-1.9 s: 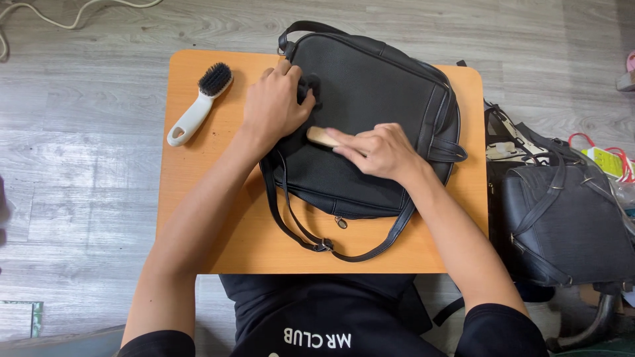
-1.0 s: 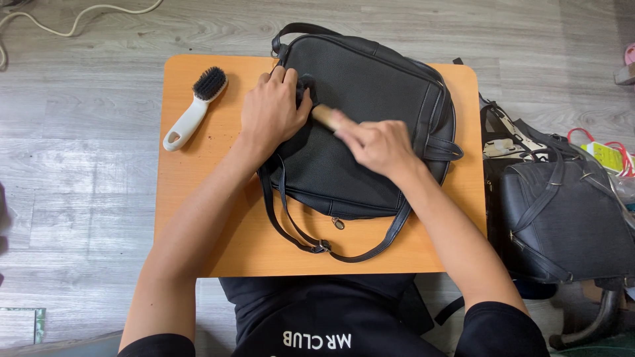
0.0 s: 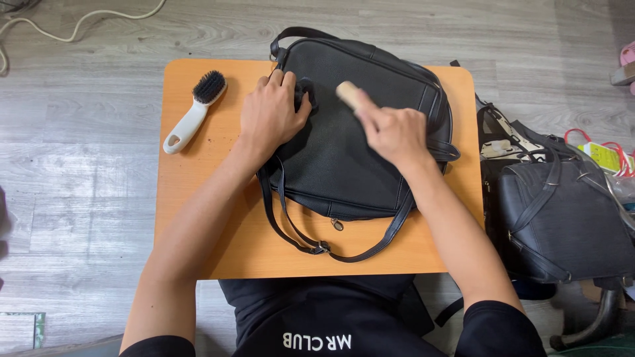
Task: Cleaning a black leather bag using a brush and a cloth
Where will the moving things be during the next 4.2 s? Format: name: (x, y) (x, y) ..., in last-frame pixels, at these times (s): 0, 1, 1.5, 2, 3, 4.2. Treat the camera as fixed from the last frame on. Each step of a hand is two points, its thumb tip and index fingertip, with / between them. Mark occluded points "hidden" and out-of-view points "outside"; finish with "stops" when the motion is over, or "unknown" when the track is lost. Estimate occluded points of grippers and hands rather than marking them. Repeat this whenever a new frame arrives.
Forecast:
small wooden brush: (351, 96) (353, 94) (345, 147) (350, 113) (356, 96) (382, 72)
dark gray cloth: (303, 95) (303, 95) (321, 132) (327, 134) (323, 113) (348, 134)
left hand: (307, 99)/(290, 92) (307, 97)/(290, 91) (330, 137)/(323, 125) (334, 141)/(325, 130) (324, 120)/(312, 110) (351, 133)/(346, 123)
right hand: (358, 117)/(353, 100) (357, 116)/(352, 98) (372, 105)/(361, 95) (360, 104)/(372, 102) (363, 107)/(373, 109) (386, 91)/(387, 94)

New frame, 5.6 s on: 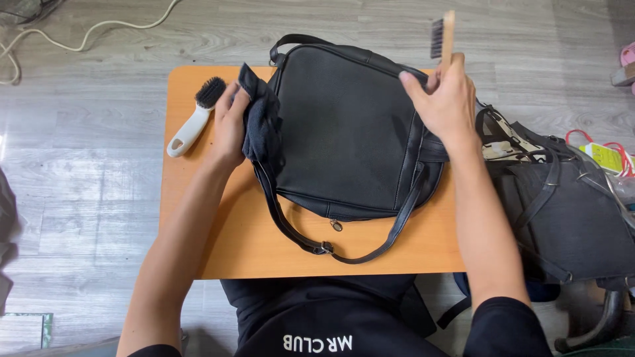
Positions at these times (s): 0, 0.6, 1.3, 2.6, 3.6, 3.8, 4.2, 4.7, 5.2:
black leather backpack: (351, 131) (346, 131) (365, 57) (345, 143) (345, 143) (345, 143) (352, 141) stops
small wooden brush: (444, 40) (378, 36) hidden (333, 310) (362, 242) (374, 215) (402, 96) (391, 109) (387, 112)
dark gray cloth: (262, 119) (259, 124) (231, 112) (272, 142) (265, 232) (279, 219) (316, 110) (328, 104) (276, 188)
left hand: (249, 86)/(256, 93) (247, 94)/(255, 100) (212, 83)/(221, 107) (281, 132)/(283, 128) (267, 234)/(261, 225) (274, 226)/(269, 213) (322, 119)/(310, 108) (335, 119)/(325, 110) (284, 193)/(277, 182)
right hand: (400, 76)/(429, 77) (362, 97)/(378, 32) (427, 1)/outside (321, 268)/(335, 268) (348, 215)/(356, 236) (358, 197)/(364, 220) (388, 97)/(392, 111) (392, 117)/(394, 121) (391, 121)/(391, 126)

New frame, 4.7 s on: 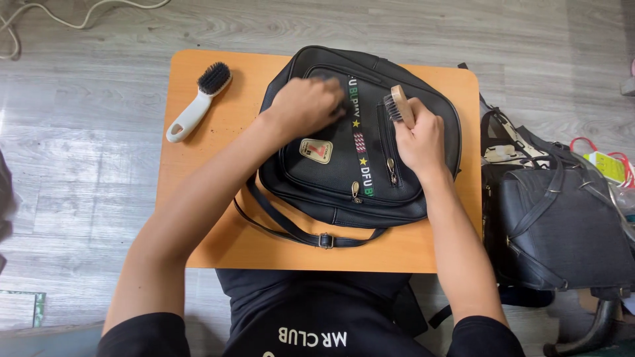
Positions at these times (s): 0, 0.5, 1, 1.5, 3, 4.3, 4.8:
small wooden brush: (399, 106) (395, 109) (410, 84) (335, 114) (355, 103) (343, 116) (342, 114)
dark gray cloth: (335, 97) (277, 180) (281, 102) (281, 99) (281, 100) (279, 103) (278, 106)
left hand: (341, 114)/(331, 104) (286, 186)/(279, 174) (279, 106)/(274, 108) (282, 104)/(272, 91) (282, 103)/(269, 90) (281, 103)/(272, 94) (281, 104)/(270, 99)
right hand: (399, 115)/(401, 119) (398, 119)/(398, 124) (407, 93)/(417, 105) (350, 128)/(337, 108) (366, 127)/(360, 103) (355, 133)/(344, 112) (355, 133)/(347, 112)

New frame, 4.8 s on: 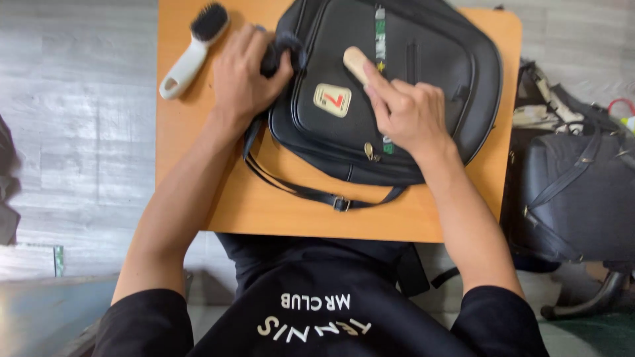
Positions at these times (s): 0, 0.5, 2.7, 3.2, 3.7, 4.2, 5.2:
black leather backpack: (385, 84) (385, 84) (385, 84) (382, 94) (372, 126) (371, 135) (371, 135)
small wooden brush: (358, 65) (357, 65) (367, 70) (409, 60) (451, 50) (341, 119) (330, 144)
dark gray cloth: (283, 54) (275, 57) (283, 63) (284, 58) (253, 120) (320, 80) (322, 97)
left hand: (286, 51)/(273, 45) (281, 50)/(265, 51) (293, 56)/(267, 51) (294, 59)/(268, 38) (267, 118)/(241, 115) (309, 79)/(322, 70) (324, 99)/(332, 94)
right hand: (372, 89)/(364, 63) (373, 87)/(367, 64) (375, 86)/(382, 53) (474, 46)/(471, 56) (458, 65)/(472, 79) (354, 138)/(348, 104) (347, 161)/(331, 144)

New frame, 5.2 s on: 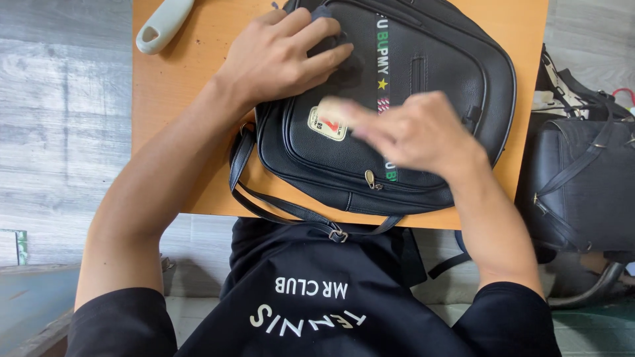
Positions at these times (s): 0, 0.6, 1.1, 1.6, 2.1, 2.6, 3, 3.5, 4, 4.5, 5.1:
small wooden brush: (339, 112) (335, 119) (330, 124) (328, 129) (338, 111) (329, 134) (338, 114) (331, 124) (329, 125) (362, 70) (326, 144)
dark gray cloth: (335, 52) (349, 83) (350, 81) (350, 84) (351, 81) (351, 84) (351, 82) (350, 82) (326, 24) stops
left hand: (337, 55)/(347, 48) (354, 83)/(346, 62) (353, 80)/(346, 61) (353, 83)/(347, 61) (352, 82)/(347, 62) (351, 81)/(348, 60) (352, 83)/(349, 60) (351, 80)/(348, 59) (326, 23)/outside (320, 20)/outside (321, 20)/outside
right hand: (358, 132)/(341, 111) (360, 131)/(342, 119) (354, 136)/(337, 122) (354, 137)/(336, 124) (357, 130)/(338, 115) (356, 140)/(337, 126) (363, 125)/(344, 115) (355, 138)/(336, 126) (360, 131)/(345, 125) (369, 101)/(356, 80) (352, 149)/(333, 138)

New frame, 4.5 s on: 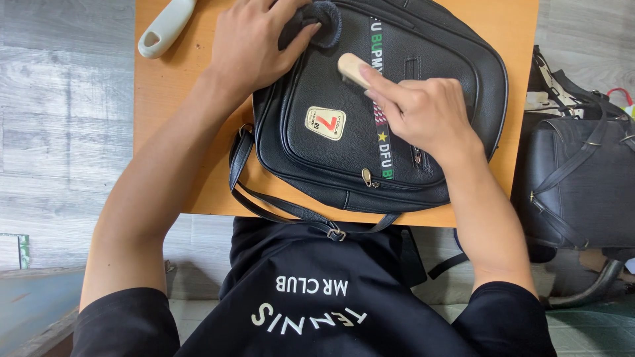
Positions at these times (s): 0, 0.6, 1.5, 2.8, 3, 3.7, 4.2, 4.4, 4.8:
small wooden brush: (356, 71) (322, 143) (334, 106) (324, 140) (327, 117) (324, 149) (322, 151) (335, 103) (327, 127)
right hand: (364, 101)/(350, 81) (349, 148)/(330, 137) (355, 127)/(336, 117) (349, 145)/(331, 135) (354, 128)/(333, 118) (351, 148)/(331, 141) (348, 153)/(328, 143) (358, 119)/(340, 107) (355, 133)/(334, 122)

